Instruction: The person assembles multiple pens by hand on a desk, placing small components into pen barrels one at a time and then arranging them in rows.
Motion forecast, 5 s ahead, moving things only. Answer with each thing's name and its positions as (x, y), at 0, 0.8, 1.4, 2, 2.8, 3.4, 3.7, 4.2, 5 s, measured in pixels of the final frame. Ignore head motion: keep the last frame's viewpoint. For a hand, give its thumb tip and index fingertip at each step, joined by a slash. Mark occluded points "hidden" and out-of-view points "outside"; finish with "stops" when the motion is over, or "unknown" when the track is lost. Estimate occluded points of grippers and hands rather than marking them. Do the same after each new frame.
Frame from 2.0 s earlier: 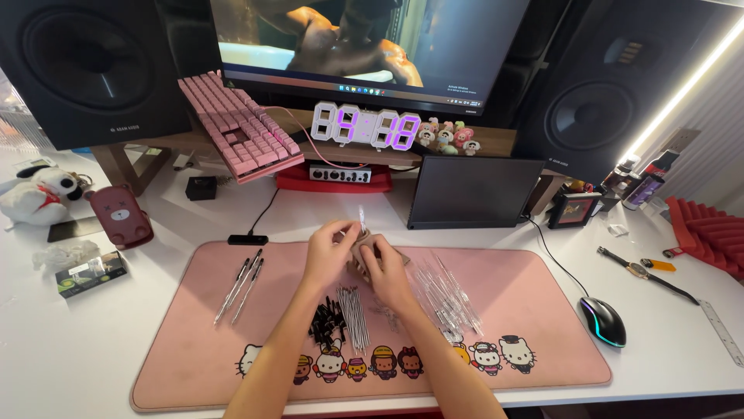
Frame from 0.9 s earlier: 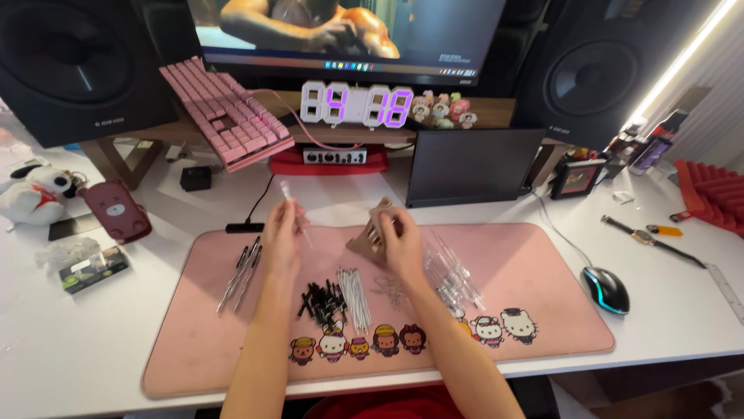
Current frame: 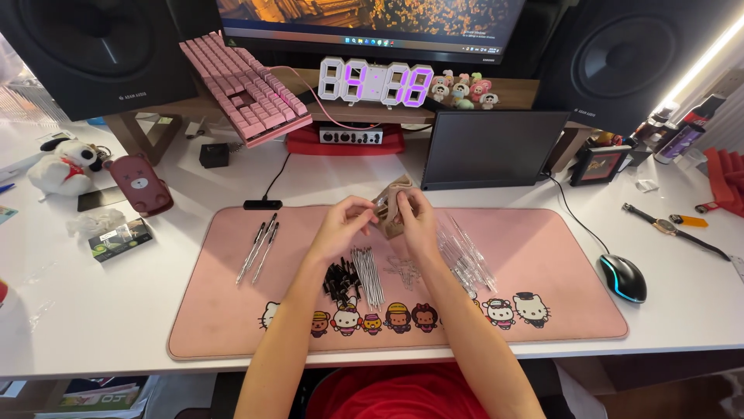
clear pen barrel: (374, 211) (373, 215) (376, 215) (379, 209) (379, 205) (344, 182) (331, 187) (331, 183) (335, 187)
left hand: (372, 213)/(375, 204) (377, 217)/(377, 209) (381, 220)/(378, 211) (372, 213)/(376, 212) (379, 217)/(378, 212) (336, 187)/(332, 184) (322, 180)/(322, 184) stops
right hand: (401, 194)/(398, 197) (391, 196)/(387, 201) (398, 193)/(394, 202) (410, 189)/(406, 196) (390, 199)/(386, 204) (404, 188)/(406, 186) (385, 195)/(383, 189) (396, 249)/(398, 246) (396, 248)/(396, 238)

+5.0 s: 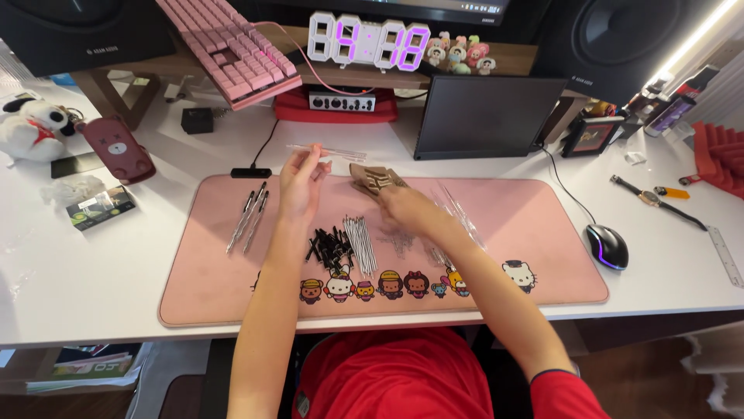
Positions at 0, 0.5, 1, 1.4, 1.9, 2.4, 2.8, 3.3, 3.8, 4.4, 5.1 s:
clear pen barrel: (327, 152) (332, 154) (346, 159) (355, 164) (366, 171) (376, 178) (379, 180) (378, 180) (378, 180) (381, 190) (371, 205)
left hand: (316, 148)/(317, 145) (322, 151)/(322, 147) (336, 158)/(333, 155) (344, 161)/(342, 156) (357, 171)/(352, 164) (367, 184)/(365, 177) (370, 187)/(372, 183) (370, 185)/(372, 187) (369, 184)/(373, 192) (375, 193)/(378, 198) (379, 195)/(383, 197)
right hand: (388, 216)/(388, 206) (394, 173)/(390, 162) (403, 169)/(402, 167) (400, 171)/(397, 167) (400, 173)/(397, 169) (412, 166)/(406, 165) (414, 164)/(406, 163) (408, 167)/(405, 158) (405, 172)/(404, 157) (406, 169)/(404, 160) (390, 178)/(387, 166)

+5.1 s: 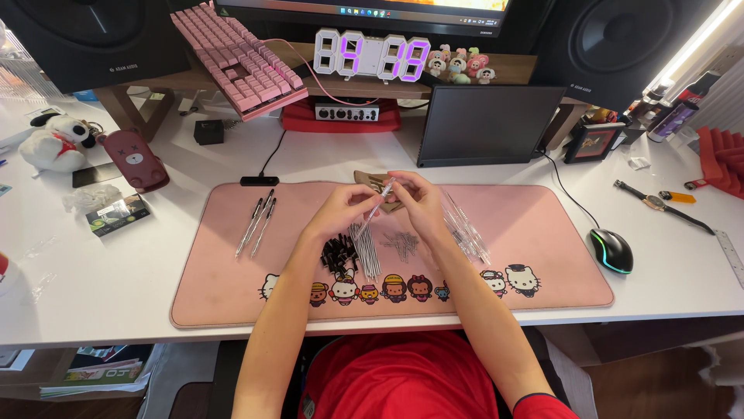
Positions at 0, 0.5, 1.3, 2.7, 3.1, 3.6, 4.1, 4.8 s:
clear pen barrel: (373, 209) (343, 202) (307, 193) hidden hidden hidden hidden (305, 207)
white ink refill: hidden hidden hidden hidden hidden (370, 205) (362, 184) (359, 167)
left hand: (381, 200)/(385, 202) (328, 184)/(325, 184) (307, 195)/(298, 198) (307, 183)/(305, 187) (313, 185)/(308, 189) (347, 177)/(348, 184) (354, 178)/(361, 184) (356, 182)/(361, 189)
right hand: (392, 184)/(389, 172) (398, 182)/(395, 167) (370, 241)/(374, 238) (377, 245)/(380, 246) (375, 246)/(378, 240) (363, 212)/(376, 216) (367, 176)/(368, 165) (384, 167)/(384, 164)

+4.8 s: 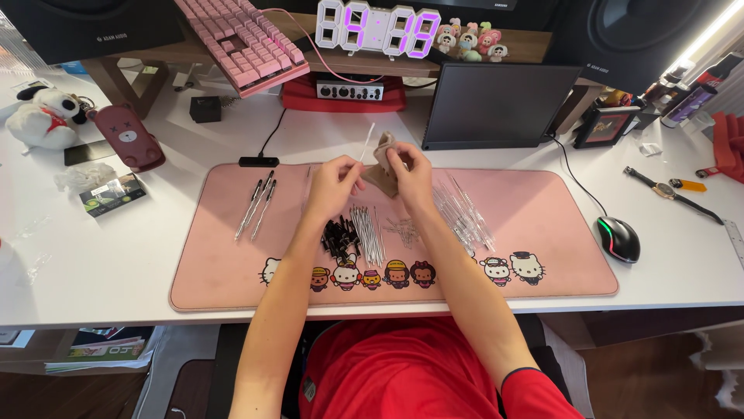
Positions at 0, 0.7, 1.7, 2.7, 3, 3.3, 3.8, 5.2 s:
white ink refill: (364, 149) (378, 161) (372, 174) (358, 152) (335, 151) (361, 186) (365, 186) (380, 164)
left hand: (361, 165)/(366, 173) (376, 174)/(376, 182) (373, 177)/(371, 182) (357, 152)/(361, 144) (334, 144)/(340, 144) (369, 160)/(367, 162) (377, 167)/(375, 171) (370, 178)/(373, 174)
right hand: (390, 150)/(389, 147) (383, 155)/(377, 163) (389, 152)/(384, 158) (389, 152)/(383, 159) (391, 151)/(384, 158) (387, 150)/(381, 155) (379, 159)/(373, 166) (414, 144)/(409, 156)

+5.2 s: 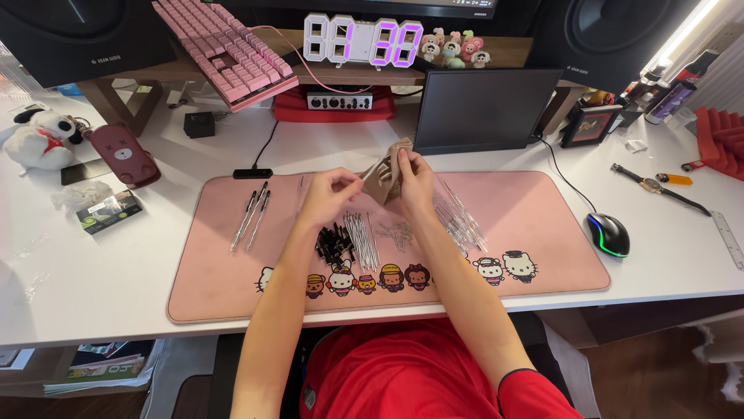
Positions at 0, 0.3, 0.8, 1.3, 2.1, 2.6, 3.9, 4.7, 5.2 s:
brown patterned cloth: (386, 173) (371, 177) (367, 186) (372, 189) stops
clear pen barrel: (301, 198) (301, 198) (301, 198) hidden hidden hidden hidden (357, 197) (356, 197)
white ink refill: (370, 171) (367, 164) (358, 176) (339, 168) (319, 162) (346, 180) (383, 167) (396, 158) (392, 161)
left hand: (360, 185)/(363, 181) (364, 177)/(361, 175) (343, 158)/(353, 159) (328, 154)/(335, 151) (298, 144)/(306, 143) (341, 160)/(344, 162) (306, 191)/(298, 186) (365, 195)/(367, 185) (364, 194)/(368, 184)
right hand: (402, 150)/(399, 162) (366, 165)/(365, 171) (357, 181)/(357, 189) (355, 185)/(353, 193) (380, 175)/(378, 168) (365, 170)/(357, 175) (390, 160)/(395, 142) (409, 150)/(425, 133) (403, 153)/(419, 134)

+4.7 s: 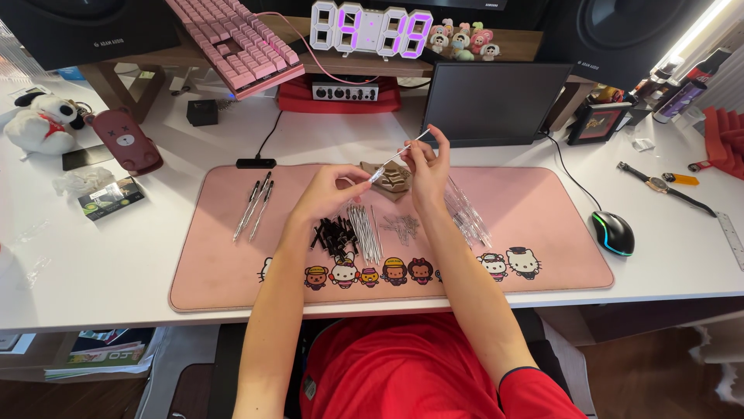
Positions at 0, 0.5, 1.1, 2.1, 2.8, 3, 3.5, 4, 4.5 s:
clear pen barrel: (362, 190) (361, 190) (357, 189) (347, 180) (314, 179) (314, 179) hidden hidden hidden
white ink refill: (401, 151) (397, 154) (357, 188) (347, 180) hidden hidden hidden hidden hidden
black pen clicker piece: hidden hidden hidden hidden hidden hidden hidden (342, 224) (344, 198)
left hand: (369, 188)/(371, 178) (369, 187)/(372, 177) (364, 180)/(367, 172) (356, 168)/(354, 161) (314, 185)/(308, 184) (317, 184)/(308, 182) (316, 166)/(309, 168) (313, 162)/(309, 169) (323, 155)/(321, 161)
right hand: (415, 144)/(431, 127) (409, 146)/(425, 127) (381, 157)/(381, 152) (368, 171)/(366, 147) (376, 167)/(376, 149) (377, 167)/(377, 150) (351, 191)/(352, 189) (351, 232)/(357, 228) (354, 214)/(363, 213)

